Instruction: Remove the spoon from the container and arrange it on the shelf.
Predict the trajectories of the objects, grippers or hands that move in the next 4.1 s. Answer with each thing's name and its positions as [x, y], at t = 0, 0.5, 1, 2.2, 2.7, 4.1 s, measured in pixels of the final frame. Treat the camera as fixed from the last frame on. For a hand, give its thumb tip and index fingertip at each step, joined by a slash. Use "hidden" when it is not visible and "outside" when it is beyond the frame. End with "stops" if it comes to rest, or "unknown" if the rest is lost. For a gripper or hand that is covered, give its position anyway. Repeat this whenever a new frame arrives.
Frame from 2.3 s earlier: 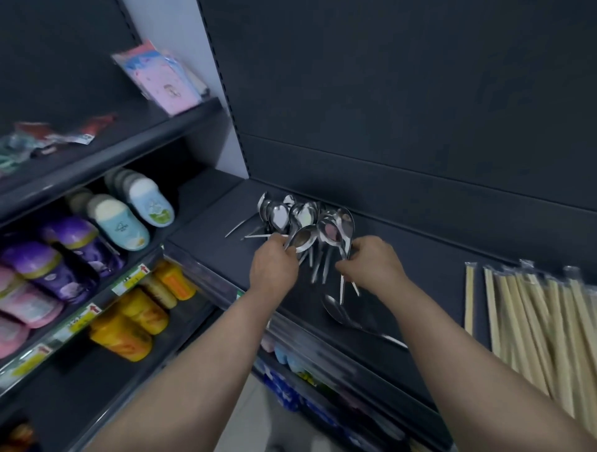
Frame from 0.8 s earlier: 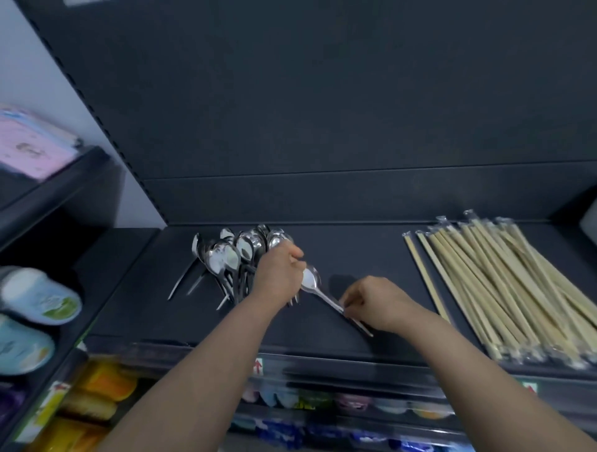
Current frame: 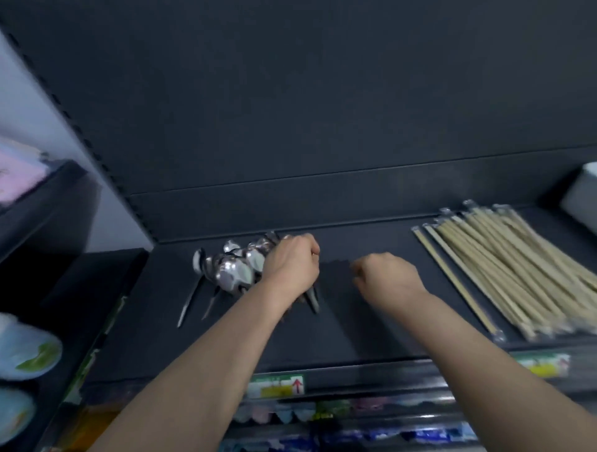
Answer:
left hand: [311, 250]/[319, 247] outside outside outside outside outside
right hand: [359, 273]/[354, 276] outside outside outside outside outside

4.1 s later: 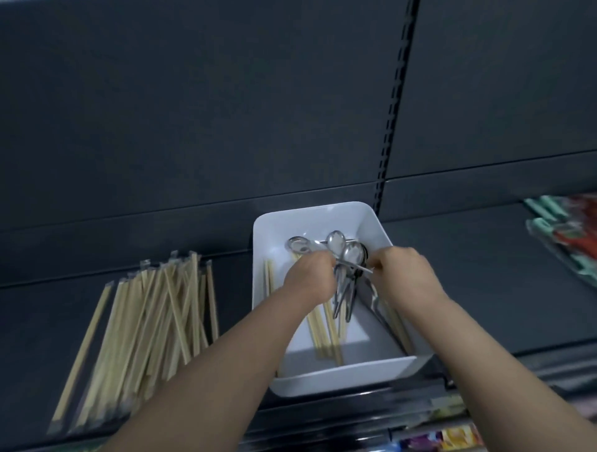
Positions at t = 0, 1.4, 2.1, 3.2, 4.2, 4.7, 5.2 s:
small bunch of metal spoons: [337, 256] [321, 254] [319, 257] [332, 278] outside outside outside
small bunch of metal spoons: hidden hidden hidden [354, 257] outside outside outside
left hand: [324, 273]/[330, 269] [313, 263]/[310, 248] [310, 267]/[312, 263] [333, 290]/[325, 280] outside outside outside
right hand: [380, 277]/[371, 273] [359, 281]/[360, 288] [350, 278]/[358, 271] [369, 278]/[363, 270] [25, 371]/[20, 372] outside outside

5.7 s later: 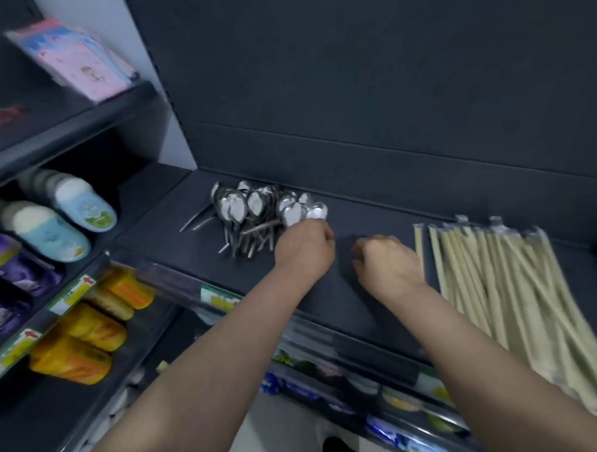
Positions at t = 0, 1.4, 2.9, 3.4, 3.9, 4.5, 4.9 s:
metal spoon: hidden outside outside [318, 220] [273, 213] hidden hidden
pair of metal spoons: hidden hidden outside [364, 240] [291, 226] hidden hidden
left hand: [326, 237]/[332, 235] outside outside [313, 237]/[318, 256] [260, 222]/[261, 225] [486, 220]/[495, 222] outside
right hand: [359, 254]/[355, 247] outside outside [359, 248]/[372, 255] [291, 224]/[301, 237] [555, 249]/[542, 250] outside

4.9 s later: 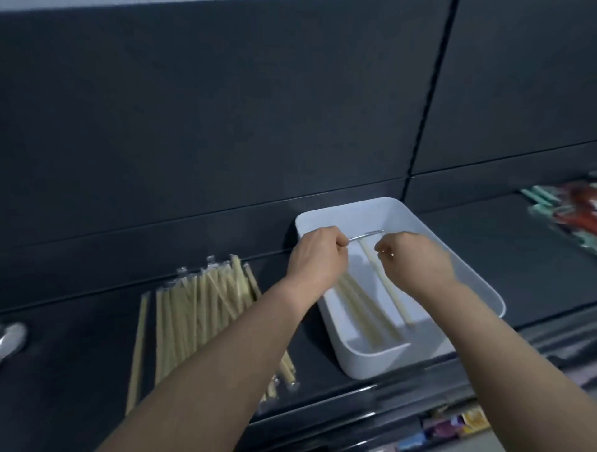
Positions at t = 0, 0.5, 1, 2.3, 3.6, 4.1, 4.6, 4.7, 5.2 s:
metal spoon: [362, 236] [360, 234] [370, 267] [241, 221] hidden hidden hidden hidden hidden
wrapped chopstick pair: [385, 281] [385, 281] [385, 284] [288, 262] hidden hidden hidden hidden hidden
wrapped chopsticks: hidden [353, 290] [353, 290] [353, 290] [353, 290] [353, 290] [353, 290] [353, 290] [374, 303]
wrapped chopsticks: [405, 250] [405, 250] [405, 250] [405, 250] [405, 250] [405, 250] [403, 252] [394, 256] [398, 282]
left hand: [337, 244]/[347, 242] [362, 241]/[362, 231] [368, 257]/[369, 258] [243, 236]/[253, 252] [57, 327]/[70, 327] [322, 254]/[332, 254] [368, 280]/[346, 271] [377, 273]/[361, 265] [348, 287]/[337, 273]
right hand: [388, 245]/[375, 241] [409, 257]/[390, 254] [391, 259]/[389, 255] [293, 262]/[288, 253] [116, 331]/[117, 321] [376, 268]/[366, 257] [411, 276]/[404, 263] [410, 278]/[400, 265] [411, 274]/[401, 268]

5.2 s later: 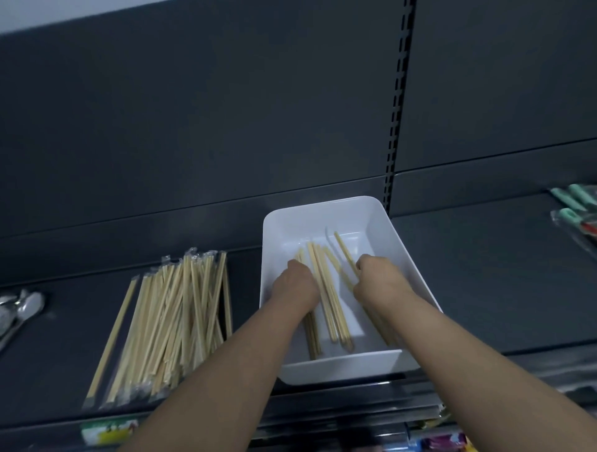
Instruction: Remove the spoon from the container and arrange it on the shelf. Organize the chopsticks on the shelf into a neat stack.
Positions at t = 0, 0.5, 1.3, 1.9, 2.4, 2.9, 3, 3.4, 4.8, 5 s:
white plastic container: [340, 289] [340, 289] [340, 289] [340, 289] [340, 289] [340, 289] [340, 289] [340, 289] [360, 277] [369, 260]
wrapped chopsticks: [306, 312] [311, 304] [161, 292] hidden hidden hidden hidden hidden hidden hidden
wrapped chopsticks: [362, 289] [359, 293] [179, 304] hidden hidden hidden hidden hidden hidden hidden
two wrapped chopstick pairs: [326, 294] [326, 294] [326, 294] [327, 294] [329, 294] [308, 261] [301, 255] [228, 247] hidden hidden
wrapped chopstick pair: [335, 296] [335, 296] [335, 296] [335, 296] [335, 296] [334, 291] [332, 287] [267, 253] hidden hidden
left hand: [303, 290]/[296, 275] [309, 287]/[308, 286] [173, 296]/[159, 284] [236, 247]/[251, 241] [340, 296]/[321, 278] [306, 268]/[300, 266] [300, 262]/[297, 264] [234, 244]/[225, 239] [263, 292]/[268, 307] [271, 278]/[271, 292]
right hand: [370, 283]/[363, 275] [363, 295]/[366, 284] [214, 297]/[207, 301] [294, 262]/[287, 253] [377, 285]/[363, 278] [332, 293]/[338, 278] [340, 293]/[341, 283] [270, 258]/[268, 237] [330, 292]/[344, 310] [338, 272]/[350, 284]

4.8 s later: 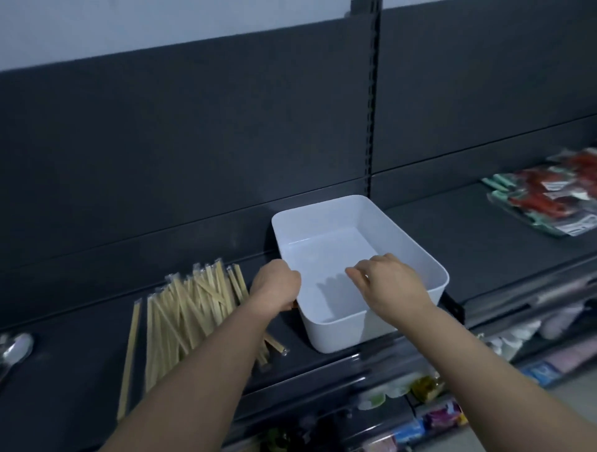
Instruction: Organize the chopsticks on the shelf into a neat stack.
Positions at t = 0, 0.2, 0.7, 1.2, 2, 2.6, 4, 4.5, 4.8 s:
white plastic container: [353, 270] [370, 252] [453, 231] [378, 213] stops
pile of wrapped chopsticks: [196, 322] [196, 322] [196, 322] [196, 322] [197, 330] [306, 293] [316, 299] [338, 290] [338, 290]
bundle of wrapped chopsticks: hidden hidden hidden hidden hidden hidden [329, 246] [213, 239] [193, 260]
left hand: [290, 278]/[298, 289] [299, 261]/[305, 270] [404, 229]/[410, 242] [348, 230]/[346, 243] [166, 319]/[159, 316] [288, 278]/[272, 271] [277, 275]/[278, 272] [219, 228]/[218, 217] [201, 256]/[201, 248]
right hand: [352, 264]/[363, 280] [362, 240]/[368, 254] [453, 228]/[447, 235] [369, 246]/[368, 241] [205, 330]/[211, 298] [322, 290]/[319, 266] [322, 255]/[327, 254] [205, 264]/[207, 240] [193, 304]/[189, 301]

